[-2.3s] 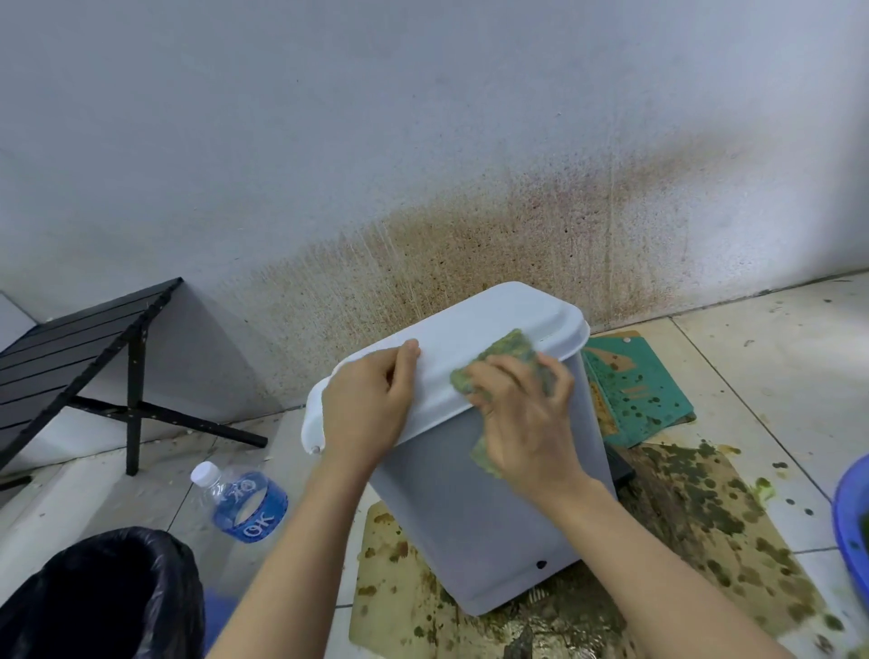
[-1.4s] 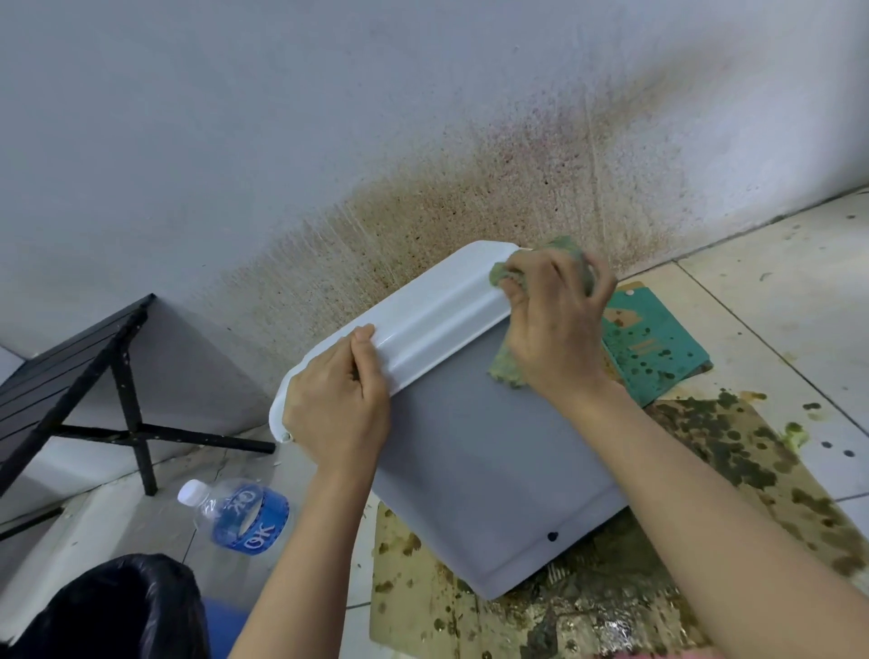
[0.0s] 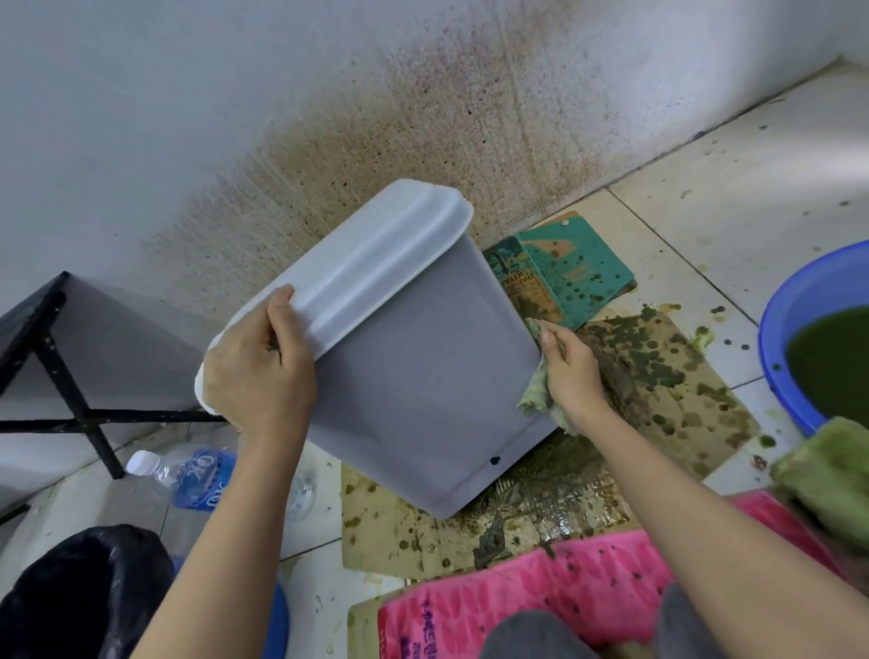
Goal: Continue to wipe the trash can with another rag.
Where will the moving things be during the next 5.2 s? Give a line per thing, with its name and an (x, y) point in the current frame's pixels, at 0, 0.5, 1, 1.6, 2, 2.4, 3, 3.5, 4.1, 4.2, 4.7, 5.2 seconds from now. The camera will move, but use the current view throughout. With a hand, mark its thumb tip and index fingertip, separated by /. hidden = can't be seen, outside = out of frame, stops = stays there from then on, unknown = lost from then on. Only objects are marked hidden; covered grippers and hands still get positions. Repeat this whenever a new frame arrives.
gray pedal trash can with white lid: (394, 353) (411, 385) (402, 374) (433, 373) (420, 381) (330, 390) (324, 392) (309, 394) (316, 392) (314, 389) (356, 388) (396, 373)
frayed gray-green rag: (542, 378) (557, 301) (535, 374) (654, 398) (608, 361) (378, 340) (431, 376) (418, 343) (420, 349) (445, 362) (521, 430) (637, 366)
left hand: (262, 299)/(282, 285) (247, 405)/(229, 384) (227, 379)/(236, 378) (572, 240)/(467, 193) (386, 242)/(352, 191) (264, 253)/(248, 224) (258, 262)/(239, 251) (230, 272)/(223, 260) (233, 270)/(230, 262) (236, 269)/(231, 261) (314, 234)/(284, 237) (513, 185)/(443, 194)
right hand: (545, 329)/(539, 318) (584, 193)/(539, 238) (553, 262)/(537, 262) (709, 365)/(665, 355) (653, 326)/(628, 316) (331, 325)/(326, 284) (408, 376)/(409, 339) (378, 309)/(377, 288) (400, 360)/(393, 324) (427, 381)/(422, 344) (528, 374)/(525, 342) (680, 307)/(656, 291)

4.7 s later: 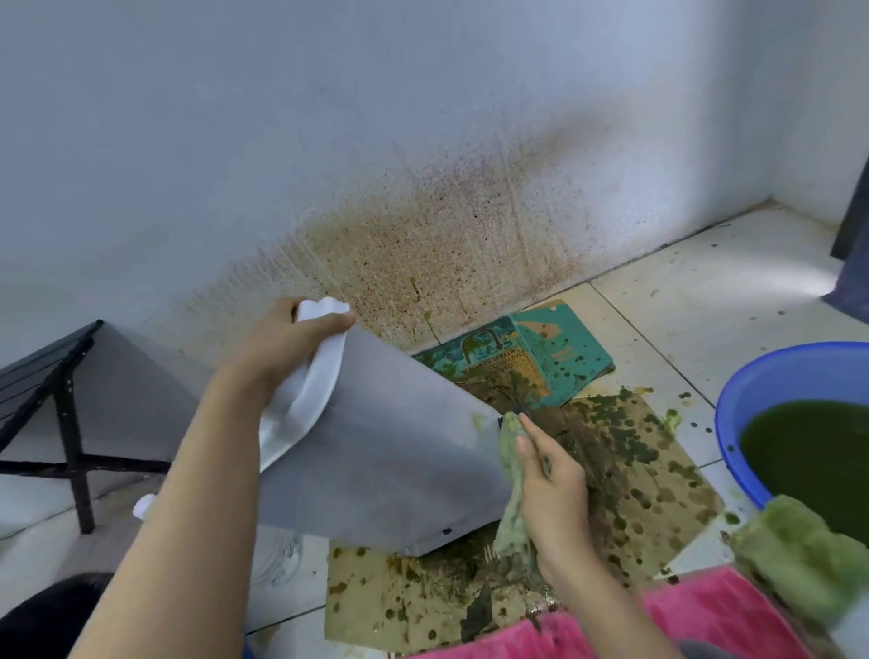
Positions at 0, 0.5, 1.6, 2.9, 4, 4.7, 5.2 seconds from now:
gray pedal trash can with white lid: (373, 442) (417, 423) (437, 421) (442, 419) (453, 409) (452, 399) (441, 416)
frayed gray-green rag: (515, 489) (612, 437) (294, 447) (291, 473) (284, 531) (369, 502) (267, 437)
left hand: (356, 311)/(325, 309) (515, 286)/(458, 286) (332, 374)/(351, 382) (294, 479)/(290, 460) (252, 503)/(253, 490) (360, 492)/(360, 466) (307, 383)/(304, 365)
right hand: (522, 439)/(520, 411) (643, 390)/(626, 375) (445, 356)/(446, 333) (450, 367)/(446, 350) (452, 372)/(449, 349) (358, 447)/(356, 406) (485, 332)/(486, 305)

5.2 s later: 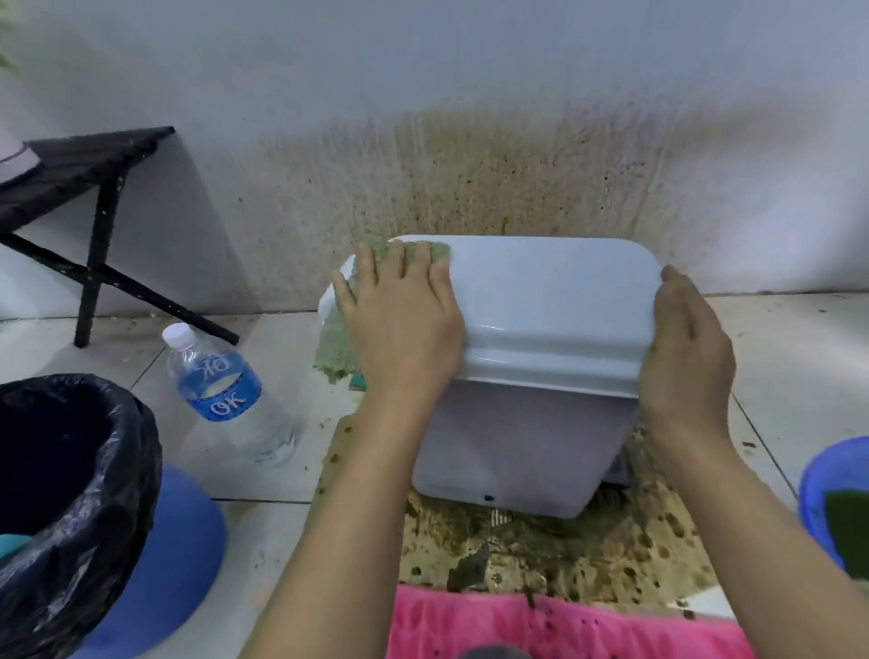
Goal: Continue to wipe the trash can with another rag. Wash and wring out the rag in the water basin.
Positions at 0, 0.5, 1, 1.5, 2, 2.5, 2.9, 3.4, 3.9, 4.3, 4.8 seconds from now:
gray pedal trash can with white lid: (509, 367) (471, 365) (575, 431) stops
frayed gray-green rag: (360, 306) (545, 326) outside outside outside outside outside outside outside outside outside
left hand: (434, 264)/(421, 247) (625, 314)/(613, 286) outside outside outside outside outside outside outside outside outside
right hand: (674, 285)/(670, 259) (700, 282)/(657, 272) outside outside outside outside outside outside outside outside outside

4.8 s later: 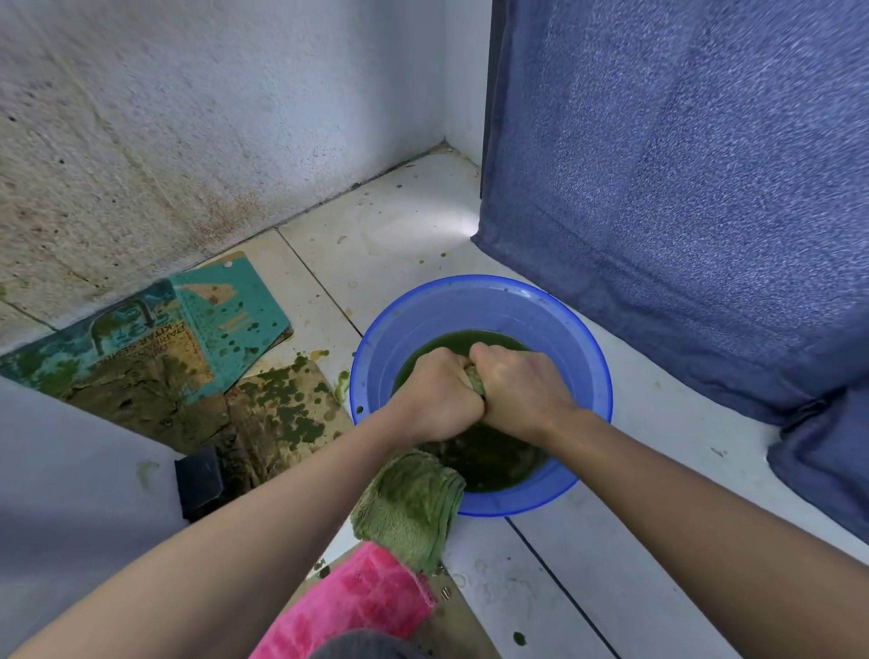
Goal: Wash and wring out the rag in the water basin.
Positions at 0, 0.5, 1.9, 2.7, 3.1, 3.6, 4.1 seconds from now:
frayed gray-green rag: (472, 380) (468, 390) (452, 343) (473, 354) (488, 386) (504, 500) (506, 519)
left hand: (464, 408)/(463, 404) (457, 405)/(455, 402) (425, 296)/(439, 307) (477, 364)/(490, 329) (506, 372)/(497, 348) (498, 477)/(457, 412) (505, 500)/(502, 470)
right hand: (465, 386)/(477, 372) (462, 412)/(465, 386) (505, 334)/(495, 303) (475, 383)/(498, 324) (500, 387)/(513, 362) (522, 491)/(549, 441) (524, 503)/(505, 464)

